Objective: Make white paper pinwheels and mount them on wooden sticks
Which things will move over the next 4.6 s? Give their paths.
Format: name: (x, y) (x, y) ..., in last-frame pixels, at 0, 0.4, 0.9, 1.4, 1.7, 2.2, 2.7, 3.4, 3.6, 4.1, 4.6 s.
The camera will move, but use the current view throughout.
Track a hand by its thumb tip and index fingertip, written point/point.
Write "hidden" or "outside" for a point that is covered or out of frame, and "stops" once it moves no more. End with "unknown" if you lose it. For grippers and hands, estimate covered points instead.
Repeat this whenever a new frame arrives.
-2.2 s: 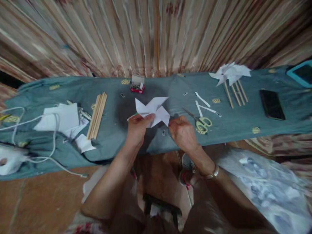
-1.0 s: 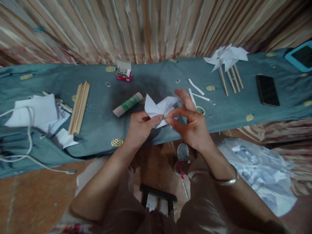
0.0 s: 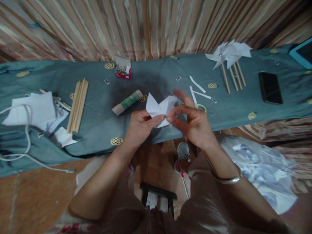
right hand: (167, 119)/(168, 119) (168, 119)/(168, 120) (167, 120)/(167, 120) (166, 118)/(169, 115) (165, 118)/(175, 93) (166, 116)/(172, 96) (166, 116)/(174, 99) (165, 114)/(168, 101) (164, 114)/(169, 102) (164, 116)/(168, 103) (161, 115)/(165, 105)

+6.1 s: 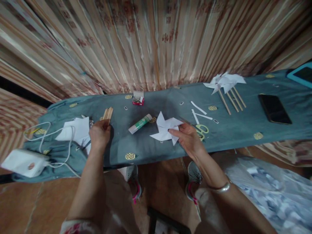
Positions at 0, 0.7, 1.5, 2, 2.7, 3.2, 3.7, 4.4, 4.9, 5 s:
white paper pinwheel: (166, 129) (168, 134) (172, 130) (174, 128) (173, 124) (174, 123) (173, 121) (175, 122) (178, 121) (178, 119)
wooden stick: (108, 120) (126, 126) (166, 138) (168, 136) (168, 138) (167, 140) (167, 142) (167, 143) (169, 138) (169, 138)
metal thumbtack: (168, 130) (170, 135) hidden hidden hidden hidden hidden hidden hidden (180, 120)
left hand: (109, 126)/(108, 120) (127, 131)/(127, 127) (170, 140)/(166, 144) (170, 136)/(168, 147) (167, 135)/(165, 151) (166, 134)/(163, 152) (168, 138)/(163, 150) (167, 138)/(162, 152) (169, 135)/(173, 144) (170, 135)/(174, 144)
right hand: (168, 131)/(170, 122) (171, 136)/(176, 122) unknown

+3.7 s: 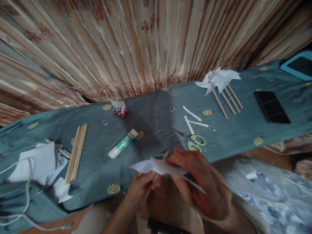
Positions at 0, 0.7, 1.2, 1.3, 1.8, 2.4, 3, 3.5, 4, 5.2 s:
white paper pinwheel: (160, 167) (164, 165) (168, 150) (169, 148) (165, 148) (155, 157) (160, 156) (162, 158) (161, 159) (165, 156)
wooden stick: (157, 175) (158, 175) (159, 172) (158, 172) (156, 183) (149, 197) (153, 194) (157, 193) (157, 194) (157, 189)
metal thumbtack: hidden hidden hidden (171, 150) (166, 149) (156, 157) (161, 156) (163, 158) (163, 159) (166, 156)
left hand: (159, 170)/(153, 184) (157, 169)/(153, 185) (159, 166)/(166, 172) (160, 166)/(167, 172) (161, 171)/(166, 176) (155, 183)/(161, 182) (159, 180)/(164, 182) (162, 183)/(167, 182) (162, 184)/(166, 184) (163, 185)/(166, 181)
right hand: (175, 172)/(179, 150) (179, 166)/(179, 144) (172, 153)/(177, 135) (172, 150)/(175, 136) (166, 150)/(168, 148) (154, 161)/(161, 154) (160, 158)/(164, 153) (161, 160)/(165, 156) (160, 162)/(164, 157) (164, 158)/(168, 155)

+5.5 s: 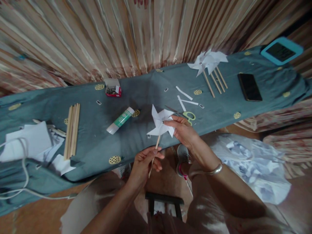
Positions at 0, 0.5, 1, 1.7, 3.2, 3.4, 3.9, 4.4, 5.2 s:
white paper pinwheel: (162, 122) (161, 118) (160, 110) (160, 109) (163, 122) (162, 124) stops
wooden stick: (156, 151) (155, 147) (157, 140) (157, 138) (165, 149) stops
metal thumbtack: (163, 122) (162, 118) (161, 110) (161, 109) (164, 122) (163, 123) stops
left hand: (160, 149)/(161, 150) (159, 146)/(160, 147) (161, 139)/(161, 140) (161, 138)/(162, 139) (170, 150)/(169, 150) stops
right hand: (161, 123)/(164, 122) (166, 117)/(168, 117) (170, 114)/(172, 117) (165, 119)/(168, 122) (166, 117)/(170, 105) (161, 122)/(167, 107) (160, 123)/(167, 108) (160, 124)/(165, 108) (158, 124)/(164, 110)

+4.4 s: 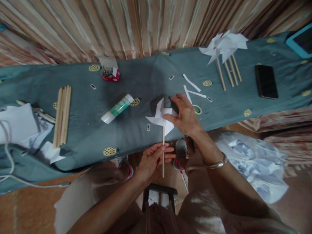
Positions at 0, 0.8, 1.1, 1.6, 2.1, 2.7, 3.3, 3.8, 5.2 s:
white paper pinwheel: (162, 116) (161, 117) (161, 117) (161, 117) (167, 113) (166, 107) (162, 103) (162, 96) (161, 92)
wooden stick: (164, 146) (164, 146) (163, 146) (163, 146) (164, 146) (162, 141) (158, 136) (158, 130) (158, 126)
metal thumbtack: (163, 116) (163, 117) (162, 117) (163, 116) (168, 114) (167, 107) (162, 103) (161, 96) (161, 92)
left hand: (169, 145)/(168, 146) (169, 144)/(168, 146) (168, 144)/(168, 146) (168, 145)/(168, 147) (171, 146)/(170, 147) (168, 142)/(167, 140) (163, 137)/(162, 136) (164, 132)/(162, 131) (166, 128)/(162, 125)
right hand: (161, 116)/(168, 98) (159, 116)/(167, 101) (159, 117)/(167, 101) (161, 116)/(168, 100) (176, 101)/(170, 98) (177, 103)/(176, 105) (168, 114)/(168, 104) (170, 108)/(165, 108) (172, 109)/(168, 117)

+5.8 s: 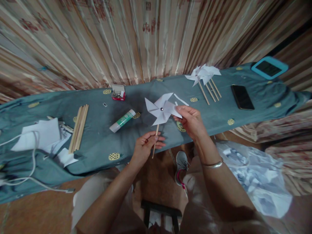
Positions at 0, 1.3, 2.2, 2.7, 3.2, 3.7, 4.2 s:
white paper pinwheel: (161, 109) (156, 105) (161, 108) (159, 106) stops
metal thumbtack: (161, 109) (156, 105) (161, 108) (159, 106) stops
right hand: (176, 108)/(176, 111) (160, 119)/(162, 123) (174, 109)/(174, 111) (170, 112)/(171, 115) (165, 116)/(167, 120) (161, 120)/(163, 124) (158, 123)/(160, 127)

